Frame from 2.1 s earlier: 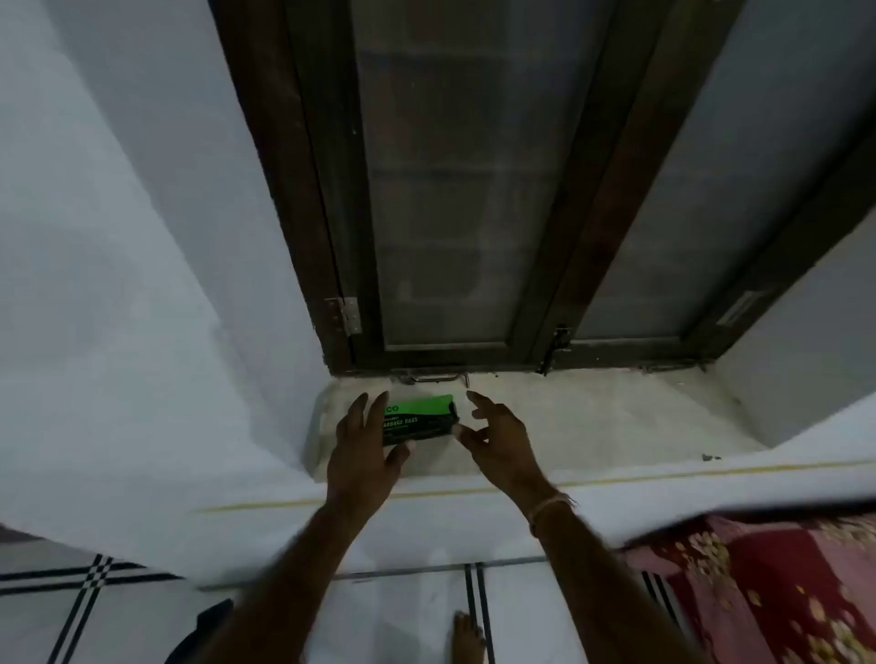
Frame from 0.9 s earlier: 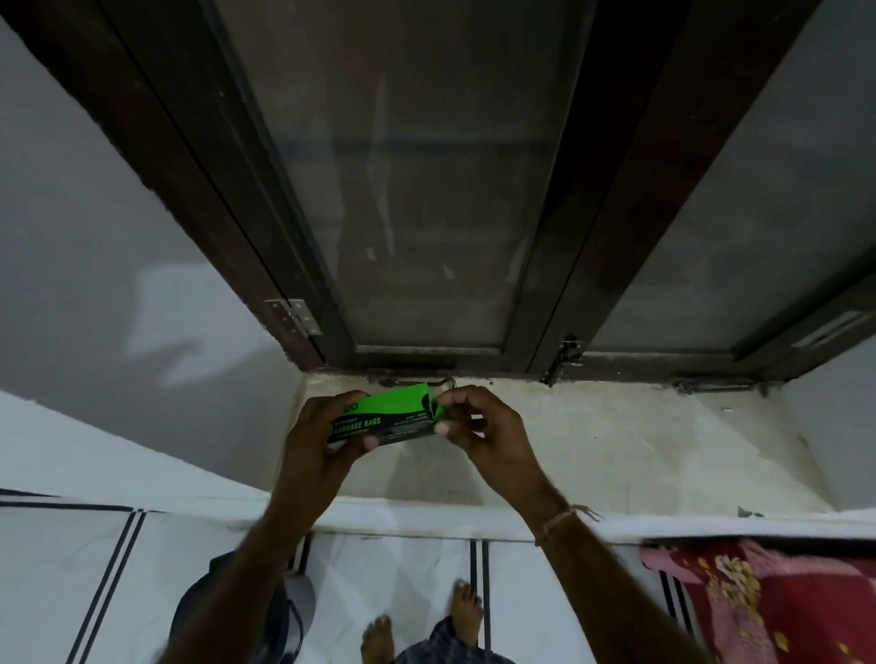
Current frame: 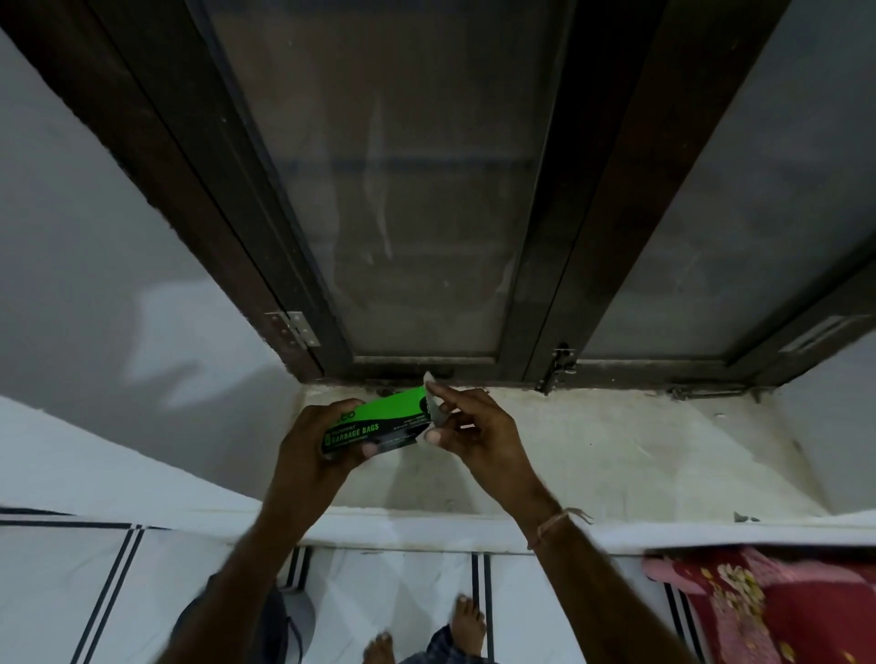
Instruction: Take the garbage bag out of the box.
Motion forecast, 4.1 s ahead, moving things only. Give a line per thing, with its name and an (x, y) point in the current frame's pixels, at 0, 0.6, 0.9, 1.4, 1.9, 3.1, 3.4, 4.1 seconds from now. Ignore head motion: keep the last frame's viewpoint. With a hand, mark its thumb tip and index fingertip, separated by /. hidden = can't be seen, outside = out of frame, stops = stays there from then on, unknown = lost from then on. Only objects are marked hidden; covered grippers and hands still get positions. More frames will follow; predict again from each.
green and black garbage bag box: (376, 422) (367, 398) (364, 403) (356, 415) (355, 407) (361, 436) stops
roll of black garbage bags: hidden hidden hidden hidden (431, 403) (406, 469) (365, 491) (297, 541)
black garbage bag: hidden hidden hidden hidden hidden hidden (415, 466) (367, 523)
left hand: (375, 447)/(360, 404) (358, 427)/(359, 378) (357, 435)/(355, 383) (348, 451)/(349, 394) (349, 439)/(344, 389) (385, 433)/(401, 424) (361, 449)/(391, 444) (316, 491)/(349, 479)
right hand: (428, 437)/(434, 385) (428, 407)/(426, 399) (423, 407)/(422, 408) (420, 409)/(420, 409) (430, 398)/(441, 382) (418, 432)/(414, 446) (433, 432)/(424, 437) (399, 464)/(380, 459)

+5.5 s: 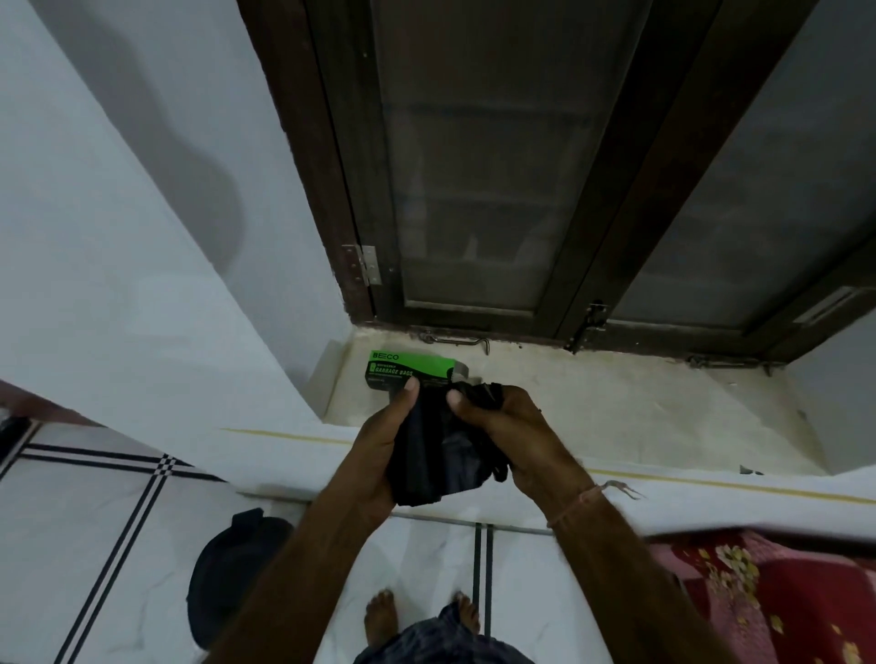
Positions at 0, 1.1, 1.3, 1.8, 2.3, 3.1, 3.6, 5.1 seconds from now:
roll of black garbage bags: (413, 446) (418, 451) (423, 453) (432, 454) (432, 452) (435, 437) (396, 436) (504, 387)
black garbage bag: (469, 438) (485, 436) (488, 440) (492, 459) (492, 456) (491, 443) (517, 462) (550, 457)
left hand: (415, 382)/(444, 387) (423, 391)/(446, 391) (429, 391)/(452, 395) (430, 386)/(462, 395) (436, 389)/(464, 394) (431, 378)/(449, 384) (397, 373)/(403, 395) (406, 387)/(397, 352)
right hand: (452, 390)/(445, 393) (490, 395)/(473, 391) (476, 388)/(455, 397) (464, 407)/(446, 421) (468, 402)/(449, 413) (498, 379)/(483, 401) (503, 388)/(503, 420) (523, 398)/(519, 377)

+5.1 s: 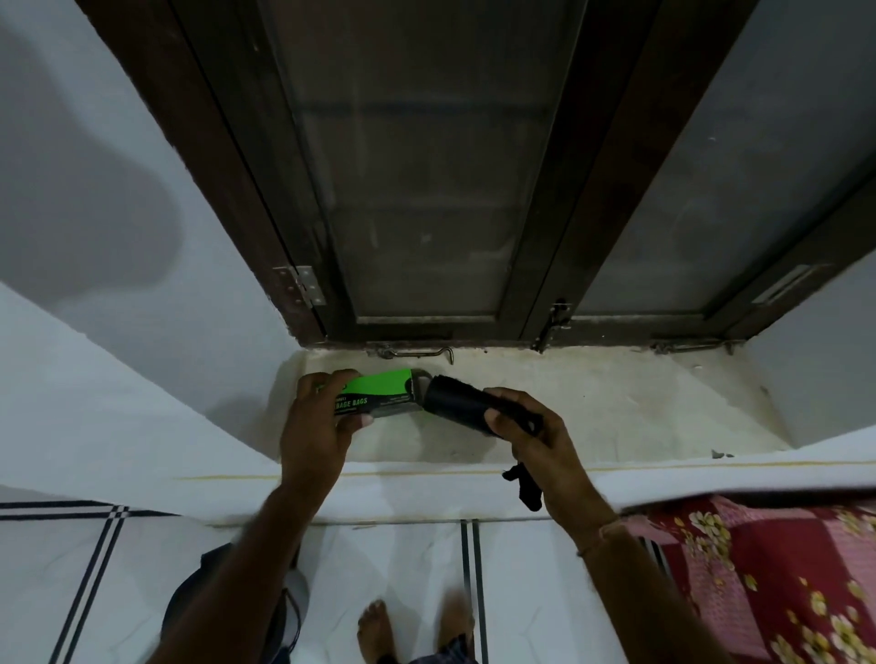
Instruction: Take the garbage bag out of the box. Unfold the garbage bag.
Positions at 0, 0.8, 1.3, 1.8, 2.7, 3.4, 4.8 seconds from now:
green and black garbage bag box: (370, 393) (392, 410) (411, 415) (412, 421) (406, 428) (406, 431) (385, 410)
black garbage bag: (527, 479) (546, 476) (516, 443) (507, 432) (516, 443) (503, 447) (297, 615)
left hand: (367, 415)/(353, 377) (390, 432)/(386, 387) (409, 441)/(392, 394) (412, 448)/(396, 402) (401, 457)/(389, 409) (401, 460)/(393, 411) (253, 595)/(276, 582)
right hand: (493, 417)/(487, 394) (500, 427)/(490, 398) (483, 419)/(481, 398) (470, 432)/(472, 395) (481, 423)/(478, 392) (464, 422)/(466, 414) (286, 577)/(299, 584)

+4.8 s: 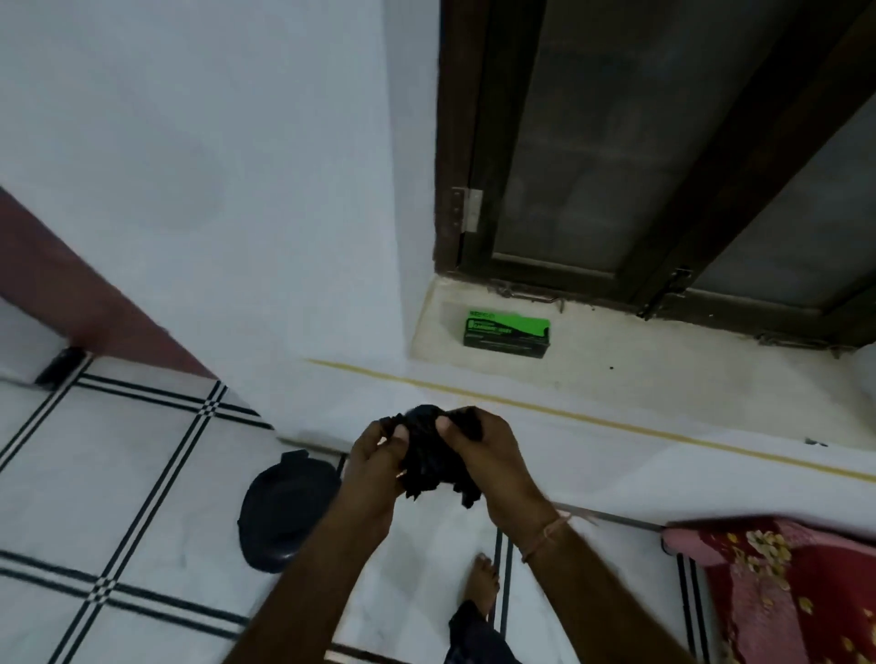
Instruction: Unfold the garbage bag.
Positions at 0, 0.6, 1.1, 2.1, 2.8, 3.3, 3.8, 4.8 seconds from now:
black garbage bag: (435, 452) outside outside outside outside outside outside outside
left hand: (401, 430)/(416, 429) outside/(87, 600) outside outside outside outside outside outside
right hand: (439, 415)/(440, 429) (82, 621)/(107, 622) outside outside outside outside outside outside

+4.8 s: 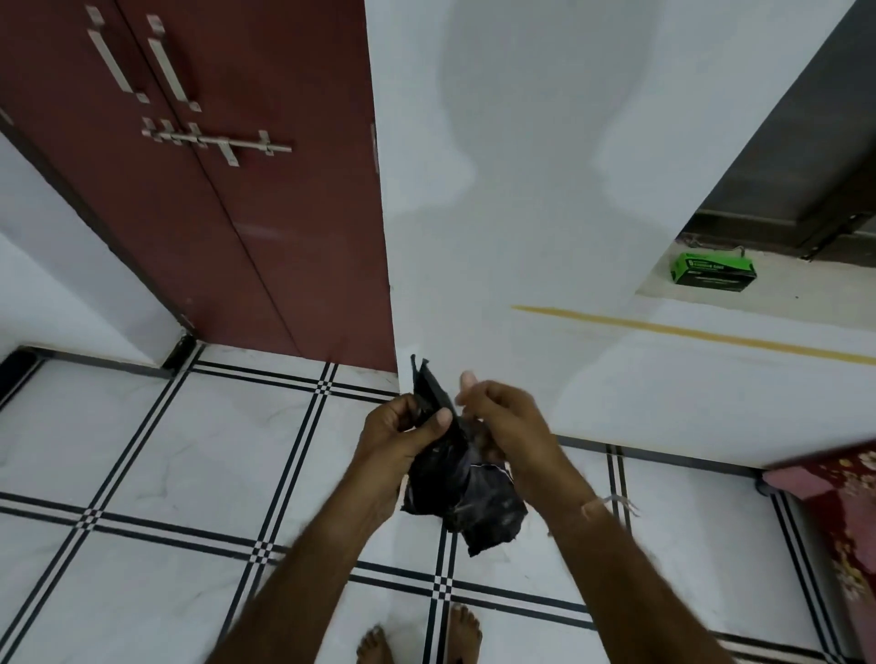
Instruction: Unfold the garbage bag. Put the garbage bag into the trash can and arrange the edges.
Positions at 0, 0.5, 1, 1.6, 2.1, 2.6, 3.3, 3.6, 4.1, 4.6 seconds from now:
black garbage bag: (452, 468) (445, 421) (451, 423) (434, 463) (453, 449) (432, 493) (440, 501) (446, 493) (469, 473) (455, 468)
left hand: (453, 411)/(449, 409) (410, 408)/(430, 414) (346, 424)/(366, 428) (325, 422)/(343, 426) (327, 439)/(363, 448) (391, 472)/(396, 495) (358, 455)/(384, 458) (367, 457)/(395, 458) (419, 450)/(432, 451) (412, 456)/(428, 447)
right hand: (467, 371)/(469, 410) (484, 393)/(469, 416) (532, 401)/(529, 397) (489, 431)/(488, 461) (566, 408)/(551, 411) (479, 511)/(476, 508) (506, 462)/(496, 444) (511, 452)/(499, 440) (520, 437)/(509, 431) (499, 440)/(489, 441)

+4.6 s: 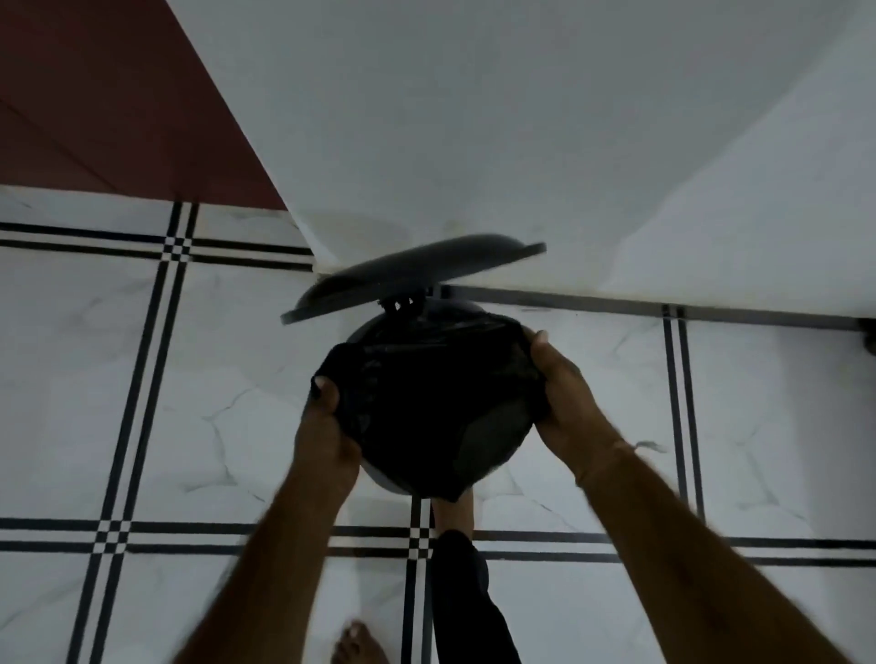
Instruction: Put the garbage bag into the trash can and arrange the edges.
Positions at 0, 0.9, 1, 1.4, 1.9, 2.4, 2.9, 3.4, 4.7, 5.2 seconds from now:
black garbage bag: (431, 404) (428, 400) (420, 401) (424, 388) (431, 383) (428, 356) (426, 377) (426, 391) (431, 393) (433, 397)
left hand: (333, 384)/(367, 361) (330, 359)/(362, 353) (316, 355)/(349, 350) (301, 355)/(331, 353) (310, 354)/(329, 353) (316, 339)/(335, 322) (296, 391)/(340, 391) (350, 461)/(369, 453) unknown
right hand: (531, 336)/(503, 336) (445, 420)/(450, 377) (458, 407)/(463, 393) (507, 327)/(502, 325) (509, 330)/(508, 326) (496, 299)/(477, 290) (522, 334)/(505, 333) (533, 385)/(524, 386) (530, 403)/(510, 424) (528, 414)/(523, 437)

